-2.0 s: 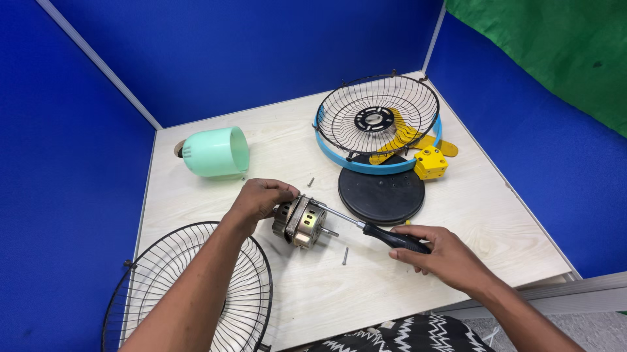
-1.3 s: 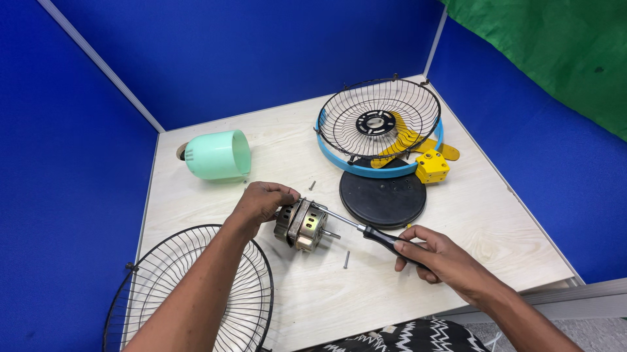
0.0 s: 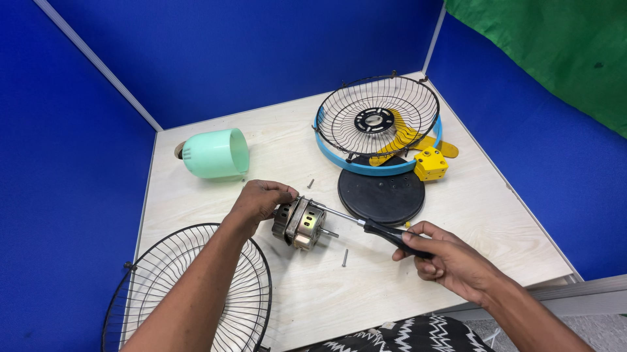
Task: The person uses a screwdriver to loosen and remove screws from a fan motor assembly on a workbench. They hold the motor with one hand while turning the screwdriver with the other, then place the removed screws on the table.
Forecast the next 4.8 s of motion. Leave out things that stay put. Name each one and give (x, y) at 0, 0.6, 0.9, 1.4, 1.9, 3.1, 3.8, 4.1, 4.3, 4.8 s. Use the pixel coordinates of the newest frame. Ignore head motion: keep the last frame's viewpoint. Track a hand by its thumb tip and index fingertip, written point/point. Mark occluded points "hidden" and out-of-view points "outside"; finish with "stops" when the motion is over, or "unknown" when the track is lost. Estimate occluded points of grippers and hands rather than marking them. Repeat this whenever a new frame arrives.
right hand: (409, 236)/(408, 240) (416, 223)/(408, 243) (416, 228)/(412, 240) (410, 228)/(408, 245) (416, 227)/(409, 248) (403, 256)/(413, 232) (420, 221)/(412, 257) (423, 216)/(416, 251) (415, 231)/(413, 242) (422, 225)/(416, 270)

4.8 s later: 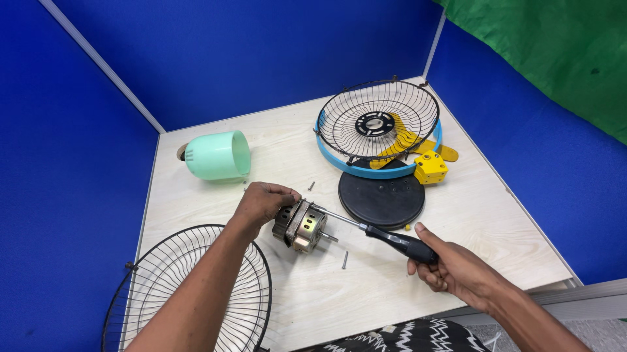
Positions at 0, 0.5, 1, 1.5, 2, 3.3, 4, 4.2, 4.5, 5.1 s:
right hand: (423, 228)/(416, 274) (399, 267)/(413, 245) (396, 266)/(412, 251) (395, 269)/(411, 254) (396, 268)/(411, 254) (397, 266)/(410, 258) stops

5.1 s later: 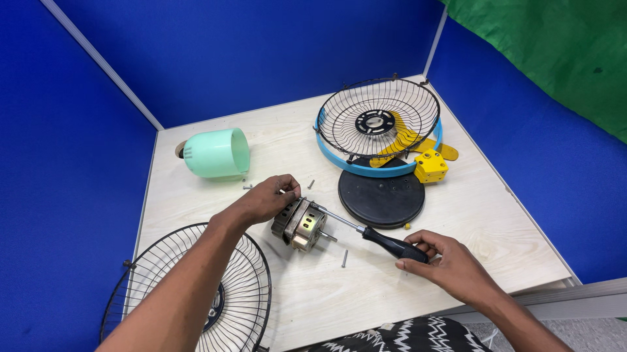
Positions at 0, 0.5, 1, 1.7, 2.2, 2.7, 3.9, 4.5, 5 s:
right hand: (395, 266)/(406, 258) (398, 257)/(408, 260) (412, 234)/(403, 272) (393, 264)/(405, 249) (397, 268)/(407, 247) (402, 272)/(416, 250) (412, 240)/(409, 240) (401, 259)/(411, 228) (413, 228)/(413, 247)

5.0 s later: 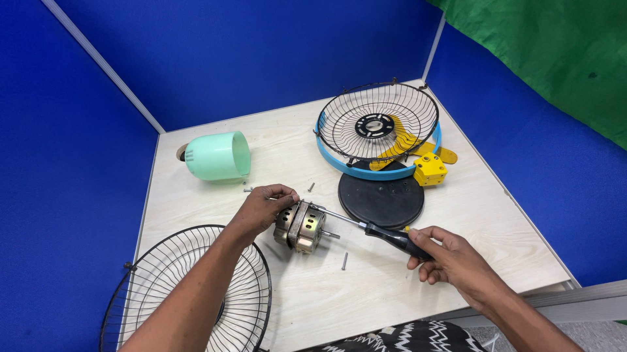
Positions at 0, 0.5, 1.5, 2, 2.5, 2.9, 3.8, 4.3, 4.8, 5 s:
right hand: (413, 231)/(413, 250) (417, 225)/(418, 252) (395, 261)/(408, 248) (396, 264)/(404, 259) (397, 268)/(406, 253) (401, 272)/(410, 259) stops

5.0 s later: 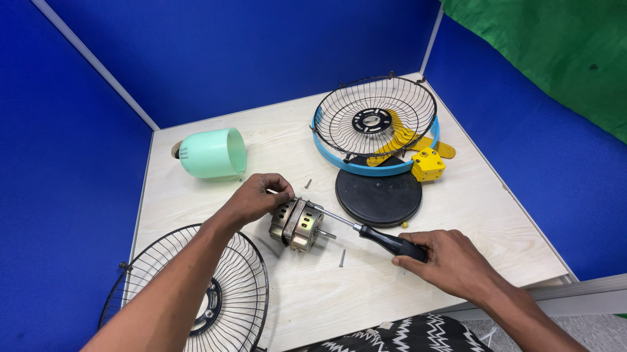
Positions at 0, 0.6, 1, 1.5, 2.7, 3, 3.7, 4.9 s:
black-handled screwdriver: (370, 234) (370, 235) (370, 236) (371, 235) (370, 237) (370, 237) (370, 239) (366, 247)
right hand: (400, 266)/(411, 253) (399, 267)/(411, 255) (400, 267)/(412, 255) (399, 267)/(412, 257) (398, 269)/(411, 258) (398, 269)/(409, 258) (397, 270)/(406, 259) (390, 275)/(398, 282)

